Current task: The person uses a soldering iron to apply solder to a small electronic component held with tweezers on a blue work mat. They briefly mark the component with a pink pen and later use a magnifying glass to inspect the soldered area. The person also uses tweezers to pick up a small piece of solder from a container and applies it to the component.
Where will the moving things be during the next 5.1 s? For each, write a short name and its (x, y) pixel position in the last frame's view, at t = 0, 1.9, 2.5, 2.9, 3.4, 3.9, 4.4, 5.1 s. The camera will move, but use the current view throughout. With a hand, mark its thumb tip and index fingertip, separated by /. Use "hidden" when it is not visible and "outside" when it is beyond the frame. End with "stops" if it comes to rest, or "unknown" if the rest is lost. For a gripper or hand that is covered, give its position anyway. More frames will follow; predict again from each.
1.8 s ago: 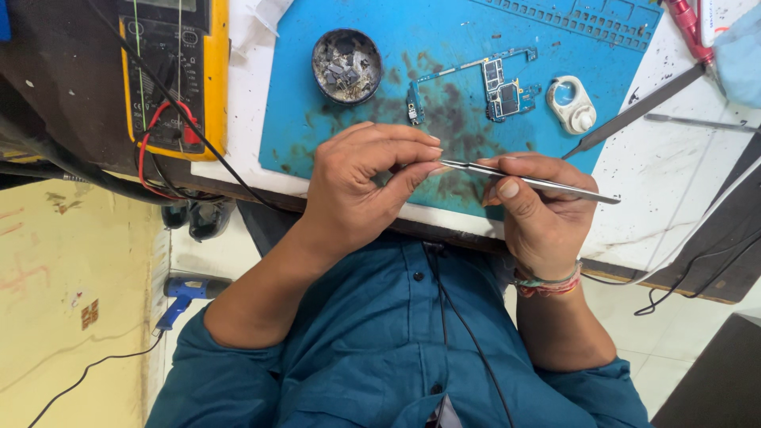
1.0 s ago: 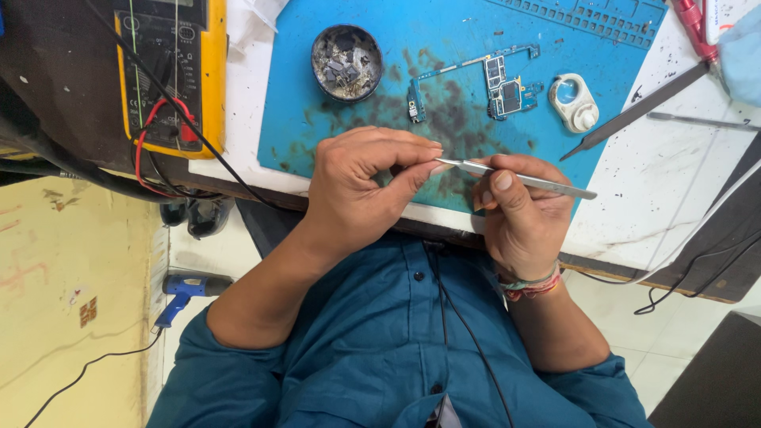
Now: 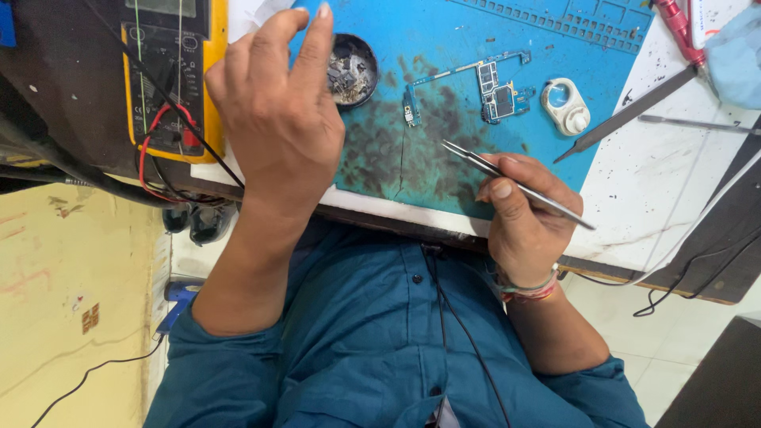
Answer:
metal tweezers: (518, 184) (271, 196) (378, 130) (385, 139) (379, 142) stops
left hand: (320, 64)/(326, 4) (338, 172)/(314, 157) (417, 118)/(407, 113) (421, 124)/(412, 117) stops

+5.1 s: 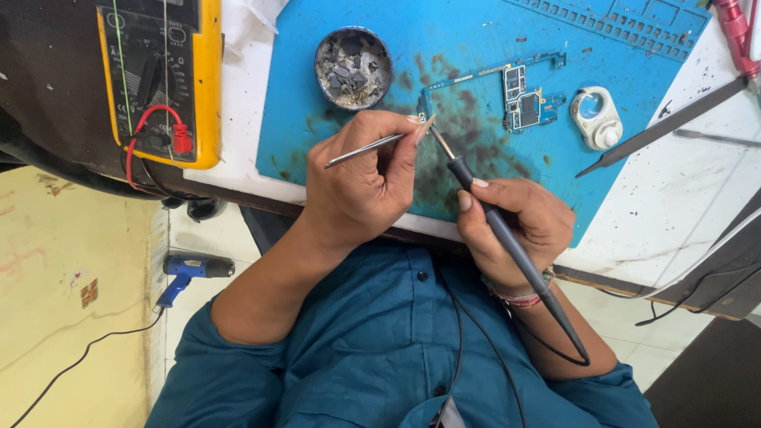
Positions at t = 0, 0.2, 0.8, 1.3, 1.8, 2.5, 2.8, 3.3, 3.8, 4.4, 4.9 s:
metal tweezers: (375, 145) (375, 145) (368, 139) (362, 127) (364, 132) stops

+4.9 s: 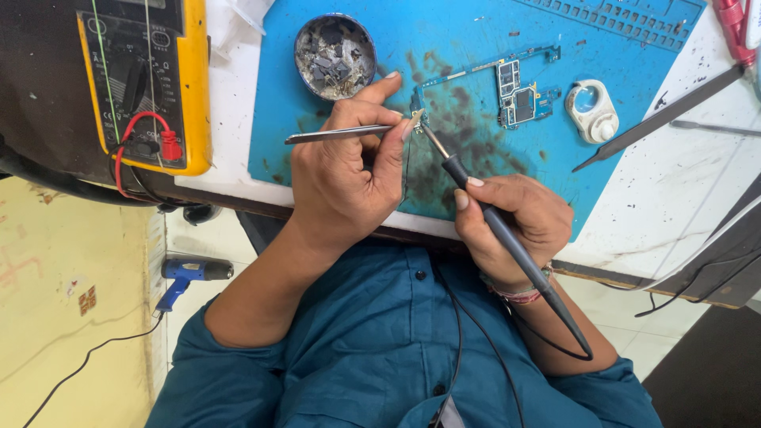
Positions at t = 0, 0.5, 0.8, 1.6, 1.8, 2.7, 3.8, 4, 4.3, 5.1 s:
metal tweezers: (351, 132) (355, 139) (357, 150) stops

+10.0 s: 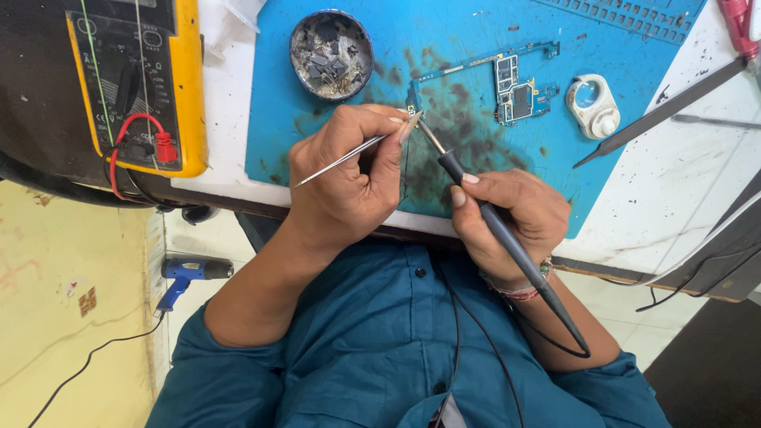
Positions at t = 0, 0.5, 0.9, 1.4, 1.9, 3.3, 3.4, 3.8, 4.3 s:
metal tweezers: (358, 150) (357, 150) (357, 150) (357, 151) (348, 143) (343, 147) (336, 139) (354, 147) (375, 145)
dark gray soldering iron: (499, 228) (500, 228) (497, 228) (498, 229) (541, 173) (599, 142) (585, 135) (606, 133) (611, 164)
blue phone circuit board: (507, 81) (507, 81) (507, 81) (507, 81) (507, 81) (537, 121) stops
right hand: (460, 187)/(469, 178) (460, 186)/(469, 178) (457, 187)/(468, 180) (459, 186)/(469, 178) (504, 137)/(520, 107) (547, 143)/(588, 111) (526, 143)/(568, 106) (546, 139)/(597, 92) (586, 117)/(593, 111)

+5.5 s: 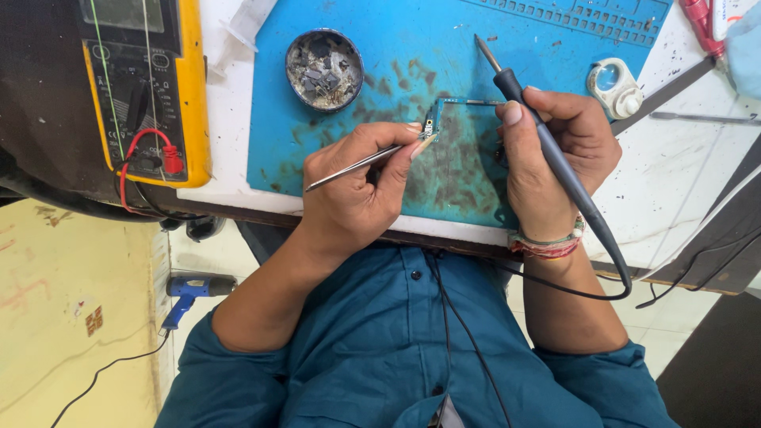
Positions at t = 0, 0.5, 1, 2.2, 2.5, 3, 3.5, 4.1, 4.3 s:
dark gray soldering iron: (552, 151) (559, 180) (528, 227) (524, 227) stops
blue phone circuit board: (499, 121) (512, 132) stops
right hand: (515, 108)/(528, 104) (528, 136)/(535, 137) (489, 191)/(501, 186) (484, 191)/(496, 186) stops

